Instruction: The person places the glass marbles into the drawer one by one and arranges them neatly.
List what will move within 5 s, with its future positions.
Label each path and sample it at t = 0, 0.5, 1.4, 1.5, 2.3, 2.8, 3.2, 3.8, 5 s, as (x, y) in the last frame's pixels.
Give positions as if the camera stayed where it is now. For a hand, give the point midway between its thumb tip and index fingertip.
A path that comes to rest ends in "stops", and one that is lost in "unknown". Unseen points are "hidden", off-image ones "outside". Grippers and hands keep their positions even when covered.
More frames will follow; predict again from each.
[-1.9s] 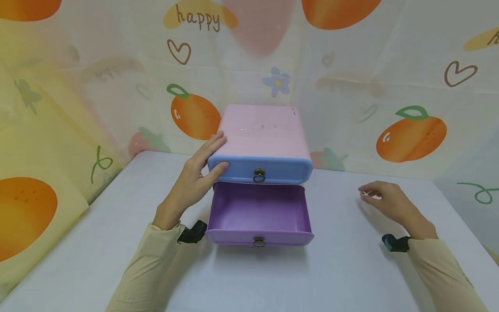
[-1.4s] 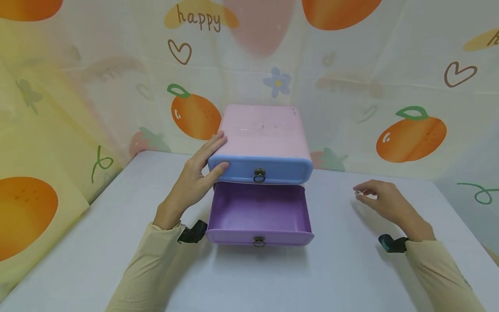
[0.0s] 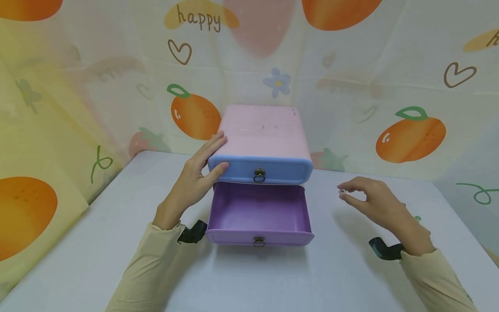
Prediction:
clear glass marble: (342, 192) (334, 192) (315, 194) (312, 194) (285, 197) (275, 201) (272, 205) (271, 208) hidden
right hand: (334, 193) (326, 194) (308, 196) (305, 196) (278, 200) (269, 204) (266, 207) (266, 210) (275, 207)

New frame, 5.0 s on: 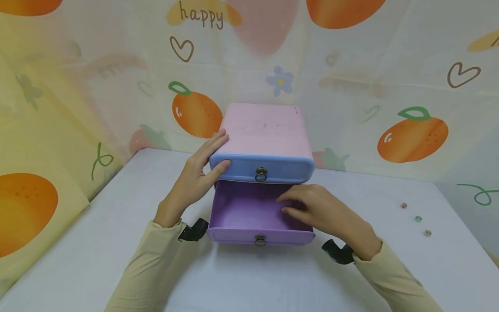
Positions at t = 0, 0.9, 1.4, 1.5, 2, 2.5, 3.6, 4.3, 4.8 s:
right hand: (276, 206) (302, 205) (317, 210) (320, 211) (330, 214) (348, 216) (373, 212) (386, 210) (392, 211)

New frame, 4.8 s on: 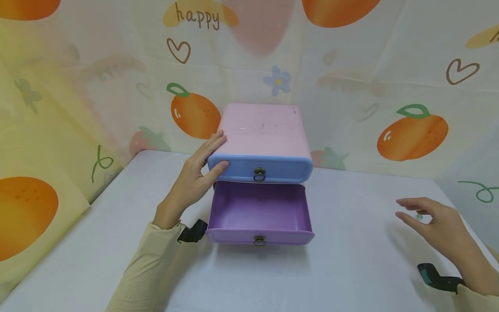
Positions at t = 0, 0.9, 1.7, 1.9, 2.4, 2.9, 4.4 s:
yellowish glass marble: (427, 232) (427, 232) (427, 232) (427, 232) (427, 232) (426, 232) (413, 224)
right hand: (391, 209) (402, 214) (420, 223) (421, 225) (419, 230) (418, 234) (404, 224)

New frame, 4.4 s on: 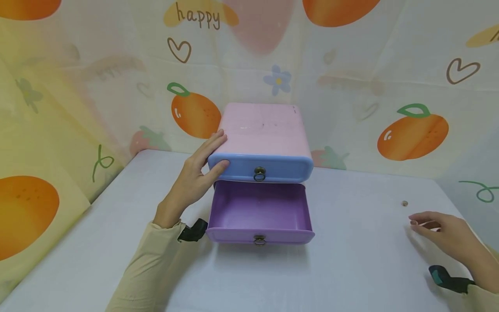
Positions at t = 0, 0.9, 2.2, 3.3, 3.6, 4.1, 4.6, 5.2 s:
yellowish glass marble: (413, 223) (399, 218) (378, 215) (349, 219) (345, 218) (335, 212) (324, 203) (306, 199)
right hand: (405, 224) (388, 221) (369, 218) (342, 222) (337, 221) (328, 215) (317, 207) (302, 202)

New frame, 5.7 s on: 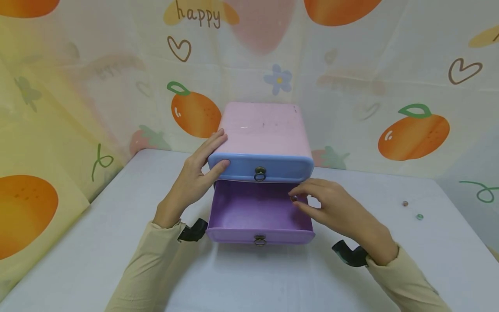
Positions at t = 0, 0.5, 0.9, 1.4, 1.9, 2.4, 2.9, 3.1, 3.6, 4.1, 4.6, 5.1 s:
yellowish glass marble: (293, 198) (284, 200) (281, 202) (278, 205) (276, 207) (273, 214) hidden hidden hidden hidden hidden hidden
right hand: (288, 201) (278, 203) (275, 204) (272, 206) (272, 208) (272, 208) (276, 206) (283, 203) (296, 201) (310, 202) (324, 199) (336, 194)

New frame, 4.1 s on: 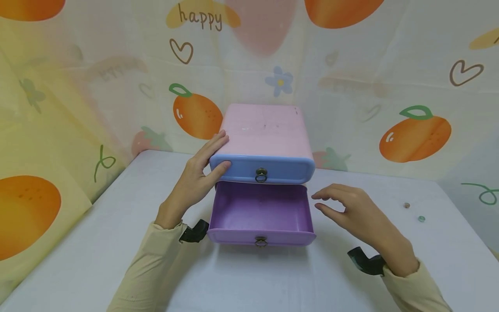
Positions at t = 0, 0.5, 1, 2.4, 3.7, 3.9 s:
right hand: (311, 203) (325, 200) (337, 196) (368, 194) (399, 203) (402, 204)

